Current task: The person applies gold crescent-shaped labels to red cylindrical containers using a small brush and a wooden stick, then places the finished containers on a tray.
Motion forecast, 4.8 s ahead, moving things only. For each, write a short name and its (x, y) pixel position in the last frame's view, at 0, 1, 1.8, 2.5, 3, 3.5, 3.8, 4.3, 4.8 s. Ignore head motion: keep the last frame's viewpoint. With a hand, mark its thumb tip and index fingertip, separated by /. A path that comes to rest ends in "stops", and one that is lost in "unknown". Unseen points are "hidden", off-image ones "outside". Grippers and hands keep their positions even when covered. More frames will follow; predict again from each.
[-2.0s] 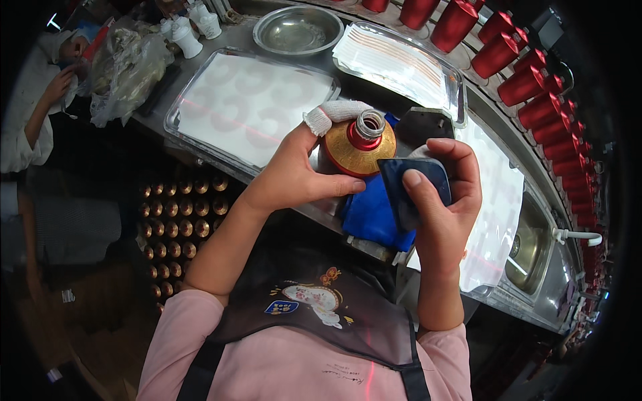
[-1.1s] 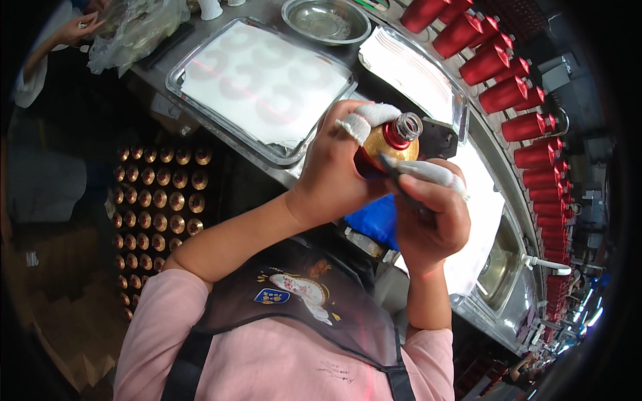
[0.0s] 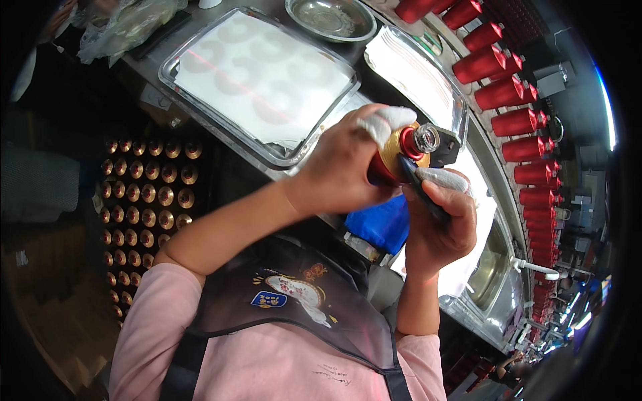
red bottle with gold shoulder: (398, 155) (392, 154) (390, 154) (387, 154) (390, 146) (450, 202) (413, 215) (406, 197) (410, 193)
dark flat scraper: (421, 187) (419, 196) (419, 199) (434, 116) (409, 206) (418, 275) (417, 277) stops
left hand: (396, 188)/(410, 120) (394, 183)/(389, 121) (392, 187)/(386, 119) (372, 203)/(394, 113) (386, 185)/(377, 112) (449, 217)/(450, 131) (438, 205)/(415, 159) (436, 197)/(409, 142) (280, 125)/(293, 107)
right hand: (399, 192)/(422, 193) (394, 198)/(412, 192) (410, 191)/(430, 182) (424, 108)/(433, 101) (385, 197)/(405, 204) (433, 239)/(431, 227) (381, 263)/(416, 226) (392, 239)/(418, 209) (425, 244)/(441, 222)

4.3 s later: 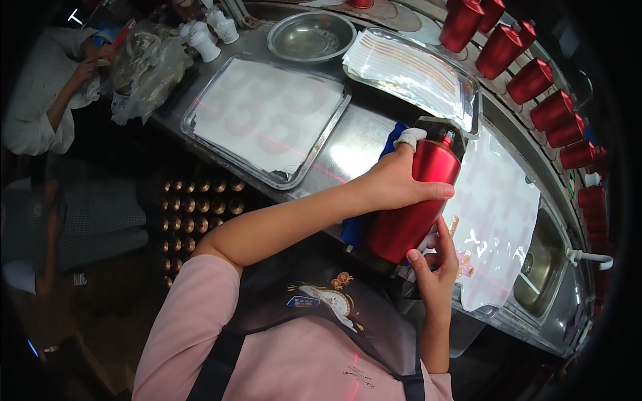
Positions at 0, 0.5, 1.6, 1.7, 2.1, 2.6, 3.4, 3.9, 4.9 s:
dark flat scraper: (439, 291) (440, 294) (439, 297) (439, 297) (422, 288) (441, 325) (449, 341) (495, 310) (482, 274)
translucent white cover sheet: (266, 114) (265, 110) (271, 89) (270, 71) (225, 38) (400, 109) (450, 312) hidden hidden
left hand: (447, 195)/(415, 142) (285, 152)/(295, 134) (250, 65)/(248, 60) (242, 41)/(243, 31) outside (429, 183)/(459, 124) (286, 122)/(292, 97) (285, 61)/(284, 53) (351, 40)/(337, 28)
right hand: (408, 249)/(439, 213) (447, 250)/(467, 223) (453, 250)/(471, 224) (452, 251)/(471, 225) (436, 238)/(462, 196) (375, 151)/(412, 115) (463, 330)/(459, 334) (528, 286)/(539, 278) (502, 242)/(510, 231)

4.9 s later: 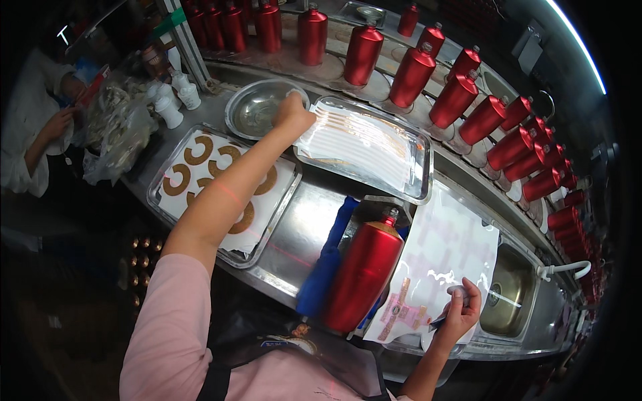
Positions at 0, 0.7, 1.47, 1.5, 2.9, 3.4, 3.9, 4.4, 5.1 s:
dark flat scraper: (438, 322) (462, 250) (389, 365) (387, 364) (387, 366) stops
thin gold label strip: hidden (439, 217) (355, 319) (354, 318) (368, 321) (366, 321) stops
left hand: (312, 116)/(301, 102) (459, 178)/(486, 149) (330, 310)/(333, 283) (328, 309)/(331, 282) (344, 312)/(332, 250) (344, 308)/(332, 249) (340, 309)/(332, 249) stops
right hand: (456, 291)/(463, 281) (445, 208)/(441, 180) (376, 327)/(379, 328) (376, 327)/(379, 327) (387, 327)/(389, 333) stops

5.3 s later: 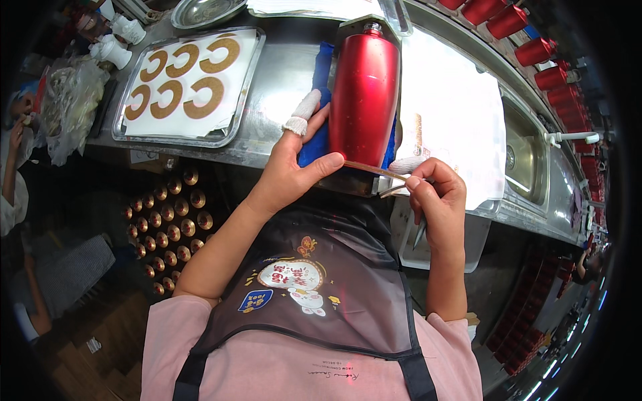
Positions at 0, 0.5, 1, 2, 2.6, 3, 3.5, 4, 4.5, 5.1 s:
dark flat scraper: (419, 232) (417, 231) (414, 225) (406, 219) (419, 227) (415, 222) (410, 225) (415, 226) (408, 220) (417, 228)
thin gold label strip: (376, 170) (374, 171) (372, 166) (368, 168) (369, 169) (377, 170) (361, 169) stops
left hand: (343, 159)/(313, 96) (325, 186)/(331, 151) (318, 186)/(334, 162) (355, 170)/(368, 117) (319, 185)/(332, 160) (334, 182)/(363, 163) (342, 175)/(348, 127) (322, 186)/(336, 164) (359, 178)/(375, 160) (320, 189)/(328, 162)

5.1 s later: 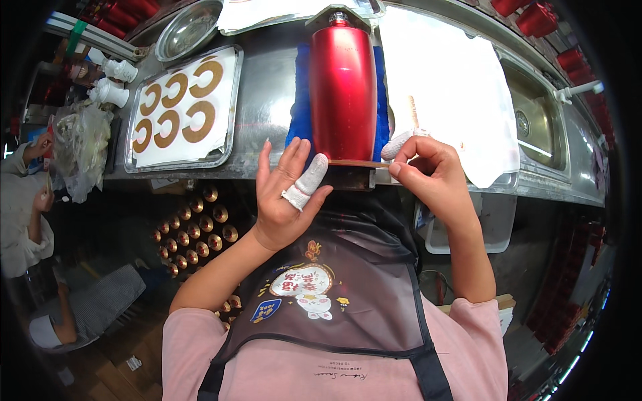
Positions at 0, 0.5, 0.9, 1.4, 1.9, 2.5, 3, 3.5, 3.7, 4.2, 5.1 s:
dark flat scraper: (424, 214) (423, 217) (424, 218) (420, 212) (410, 213) (418, 213) (408, 209) (421, 215) (418, 213) (412, 206) (416, 211)
left hand: (322, 188)/(323, 160) (323, 184)/(329, 156) (318, 188)/(318, 162) (323, 185)/(340, 161) (338, 161)/(327, 110) (324, 185)/(330, 159) (350, 157)/(358, 120) (323, 187)/(322, 159) (324, 183)/(329, 159) (352, 173)/(367, 153) (323, 184)/(334, 161)
right hand: (392, 168)/(399, 171) (388, 172)/(397, 173) (393, 168)/(402, 172) (392, 163)/(400, 168) (380, 166)/(387, 168) (390, 166)/(394, 167) (380, 163)/(385, 164) (389, 170)/(396, 172) (388, 166)/(395, 168) stops

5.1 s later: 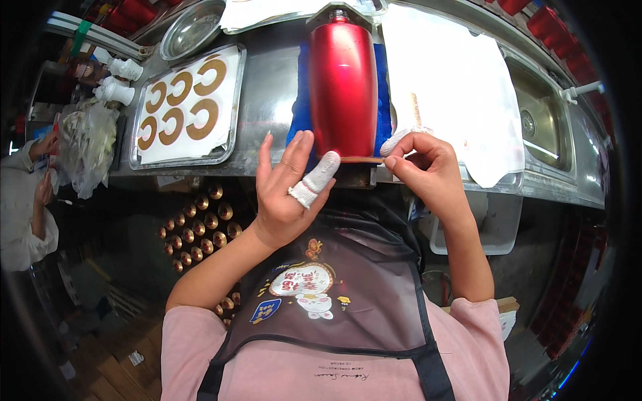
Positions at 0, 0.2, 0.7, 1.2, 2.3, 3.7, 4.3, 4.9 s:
dark flat scraper: (417, 209) (417, 207) (410, 213) (420, 211) (413, 210) hidden (368, 215) (352, 208)
thin gold label strip: (361, 159) (369, 159) (349, 159) (360, 160) (357, 158) (340, 160) (339, 159) (330, 161)
left hand: (324, 181)/(335, 158) (331, 177)/(350, 155) (330, 170)/(316, 128) (326, 182)/(332, 157) (327, 182)/(330, 155) (326, 187)/(325, 157) (329, 161)/(313, 118) (321, 185)/(320, 155)
right hand: (386, 161)/(393, 163) (386, 160)/(392, 162) (377, 166)/(385, 166) (387, 163)/(393, 164) (382, 159)/(390, 163) (349, 158)/(378, 147) (356, 175)/(372, 144) (343, 159)/(371, 131)

